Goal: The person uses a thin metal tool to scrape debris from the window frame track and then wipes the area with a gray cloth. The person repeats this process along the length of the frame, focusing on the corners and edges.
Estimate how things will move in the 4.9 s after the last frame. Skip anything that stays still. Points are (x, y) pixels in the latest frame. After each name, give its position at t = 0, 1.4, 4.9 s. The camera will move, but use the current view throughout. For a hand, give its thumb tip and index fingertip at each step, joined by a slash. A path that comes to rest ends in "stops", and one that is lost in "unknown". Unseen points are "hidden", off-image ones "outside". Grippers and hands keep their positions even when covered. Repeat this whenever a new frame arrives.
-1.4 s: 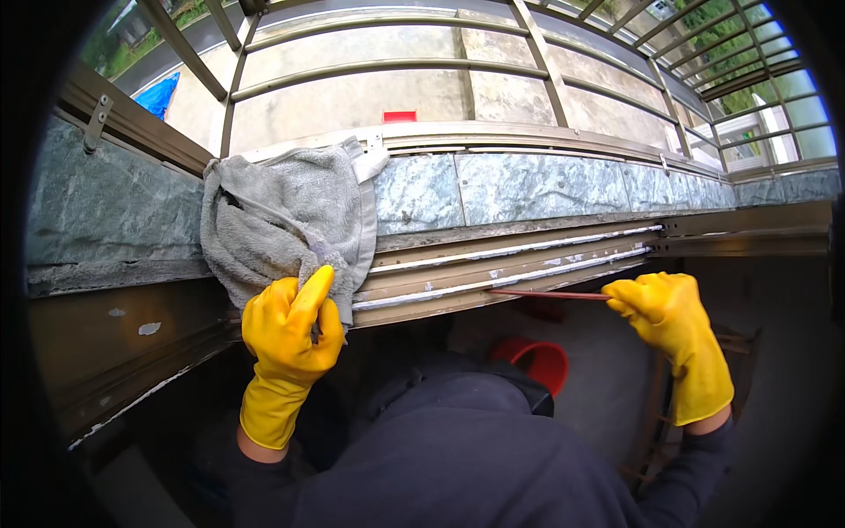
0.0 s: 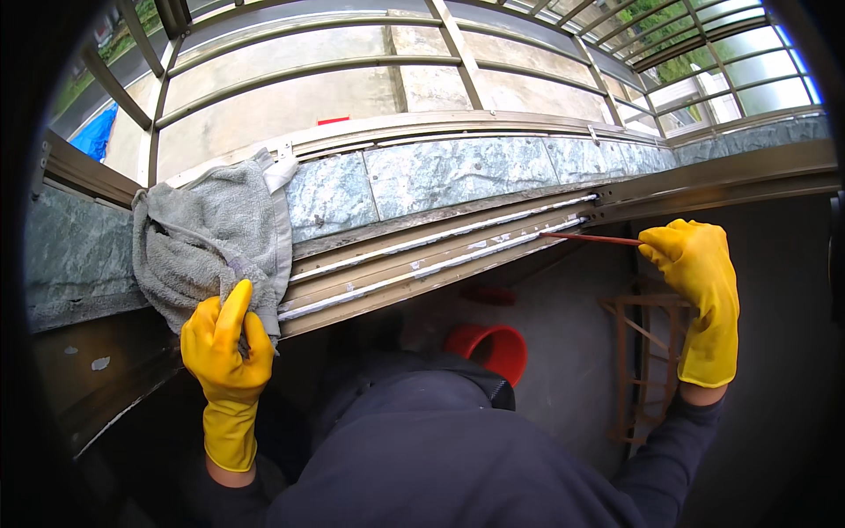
gray cloth: (214, 240) (167, 143) (404, 218)
thin reddish metal tool: (601, 239) (453, 74) hidden
right hand: (649, 245)/(651, 240) (481, 173)/(482, 114) (684, 61)/(683, 49)

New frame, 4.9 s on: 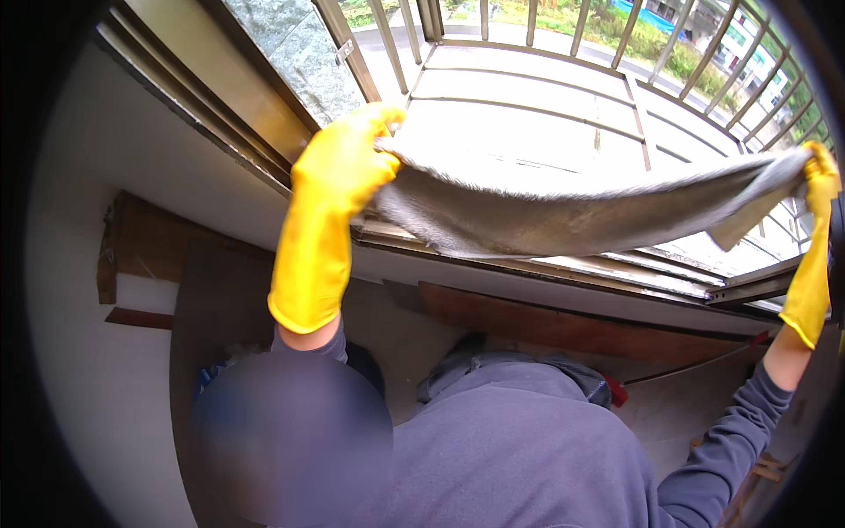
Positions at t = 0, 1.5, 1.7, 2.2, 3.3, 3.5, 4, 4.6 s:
gray cloth: (581, 222) (587, 160) (599, 163) (522, 123) (576, 210) (579, 198) (561, 162) (587, 229)
thin reddish metal tool: hidden (602, 191) (629, 231) (587, 164) (653, 286) (659, 278) (599, 226) (660, 303)
left hand: (391, 156)/(401, 120) (503, 74)/(506, 92) (513, 44)/(495, 52) outside (431, 110)/(446, 92) (463, 73)/(481, 59) (482, 11)/(503, 0) (446, 250)/(459, 240)
right hand: (804, 163)/(805, 152) (630, 239)/(627, 223) (655, 256)/(655, 244) (616, 204)/(619, 191) (710, 320)/(699, 298) (707, 313)/(697, 293) (642, 253)/(644, 245) (707, 318)/(705, 294)

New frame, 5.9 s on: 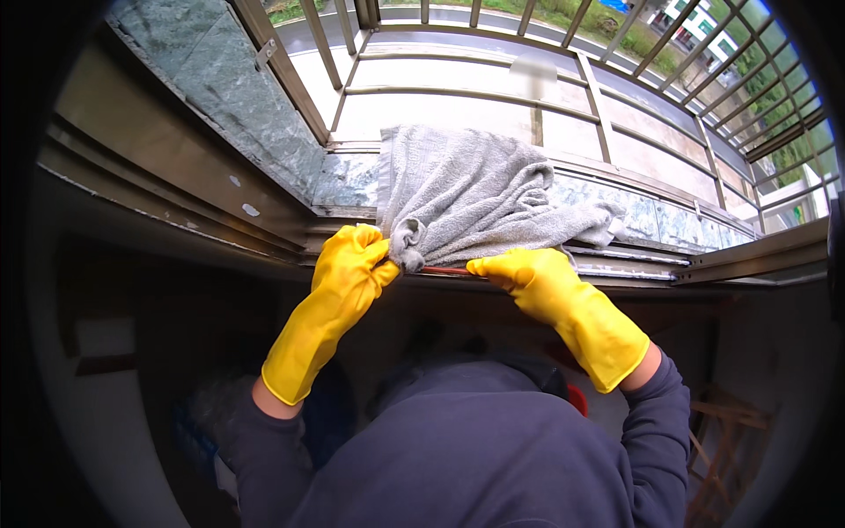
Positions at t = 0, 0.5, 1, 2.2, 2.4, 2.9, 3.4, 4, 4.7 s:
gray cloth: (475, 198) (557, 138) (557, 185) (424, 223) (438, 218) (472, 222) (559, 128) (485, 220) (544, 251)
thin reddish metal tool: (449, 271) (653, 144) (616, 207) (530, 261) (507, 274) (559, 283) (599, 225) (504, 218) (683, 277)
left hand: (396, 255)/(389, 251) outside (512, 162)/(551, 135) (364, 291)/(337, 263) (365, 294)/(348, 265) (482, 294)/(467, 277) outside/(523, 7) (354, 205)/(334, 202) (434, 283)/(452, 259)
right hand: (498, 278)/(474, 264) (652, 185)/(642, 167) (645, 240)/(635, 228) (607, 280)/(585, 259) (574, 291)/(544, 268) (607, 301)/(585, 281) (636, 251)/(630, 239) (531, 254)/(548, 229) (717, 317)/(714, 297)

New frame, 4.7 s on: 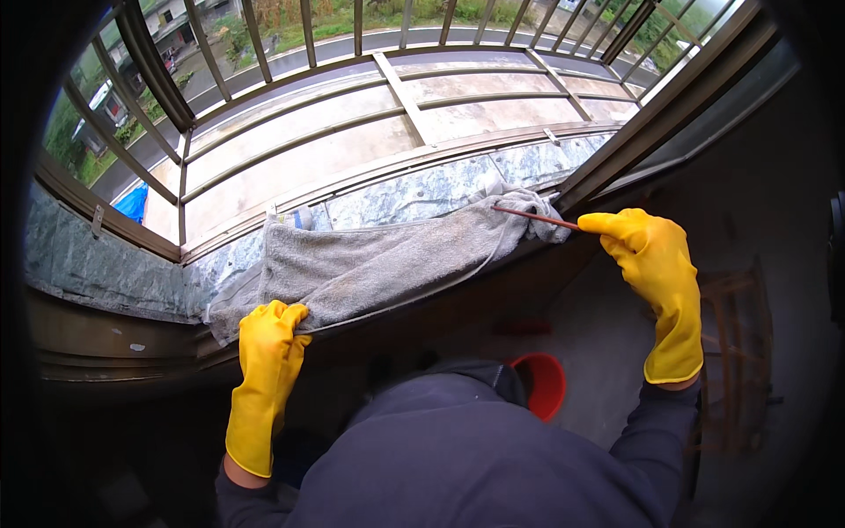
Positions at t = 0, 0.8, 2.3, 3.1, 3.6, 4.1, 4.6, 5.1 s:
gray cloth: (389, 264) (340, 284) (190, 146) (352, 239) (268, 270) (346, 237) (335, 239) (316, 286)
thin reddish metal tool: (541, 218) (555, 221) (590, 41) (545, 157) (330, 295) (349, 265) (362, 227) (390, 303)
left hand: (304, 340)/(305, 313) (279, 363)/(269, 338) unknown
right hand: (605, 237)/(589, 219) (604, 204)/(585, 201) (621, 96)/(608, 72) (578, 158)/(576, 160) (420, 276)/(394, 268) (413, 257)/(394, 248) (424, 229)/(406, 218) (438, 280)/(420, 275)

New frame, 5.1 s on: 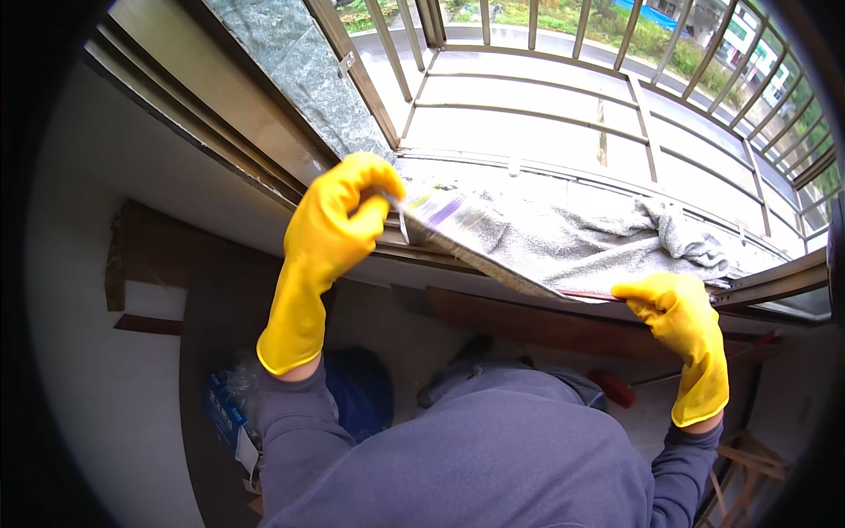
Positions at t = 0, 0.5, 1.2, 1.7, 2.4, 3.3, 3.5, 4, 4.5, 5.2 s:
gray cloth: (561, 244) (553, 235) (538, 240) (537, 238) (497, 161) (515, 217) (516, 216) (539, 212) (509, 210) (482, 214)
thin reddish metal tool: (588, 294) (551, 275) (540, 293) (534, 278) (538, 192) (499, 262) (493, 266) (459, 227) (488, 239) (418, 254)
left hand: (379, 203)/(395, 192) (431, 289)/(437, 257) (416, 285)/(416, 258) (421, 283)/(422, 260) (433, 118)/(452, 97) (404, 282)/(384, 264) (410, 279)/(392, 262) (395, 195)/(393, 188) (374, 233)/(396, 231) (297, 203)/(222, 172)
right hand: (634, 298)/(625, 286) (616, 285)/(598, 275) (630, 281)/(608, 267) (587, 305)/(580, 278) (562, 225)/(551, 213) (564, 274)/(542, 263) (565, 305)/(543, 279) (499, 244)/(487, 242) (558, 257)/(534, 237) (454, 265)/(446, 252)

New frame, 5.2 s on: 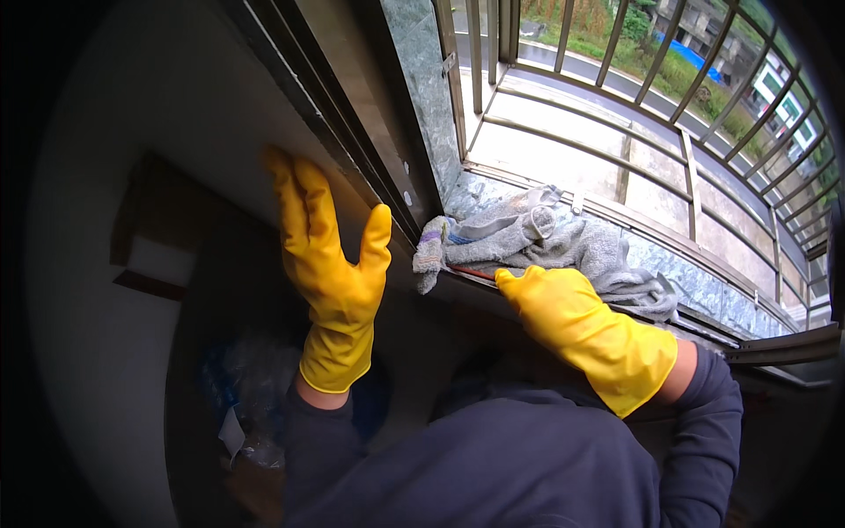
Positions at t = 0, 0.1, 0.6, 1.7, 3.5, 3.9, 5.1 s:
gray cloth: (541, 244) (545, 242) (542, 246) (550, 270) (563, 234) stops
thin reddish metal tool: (475, 273) (477, 274) (480, 277) (556, 303) (480, 278) (456, 276) (499, 305)
left hand: (382, 203)/(302, 148) (382, 199)/(305, 145) (352, 207)/(312, 156) (344, 214)/(306, 162) (429, 303)/(425, 279) (429, 304)/(431, 291) (412, 299)/(422, 299)
right hand: (511, 291)/(503, 276) (515, 287)/(501, 276) (519, 299)/(500, 286) (610, 341)/(587, 328) (555, 344)/(512, 290) (551, 355)/(495, 286) (581, 305)/(551, 290)

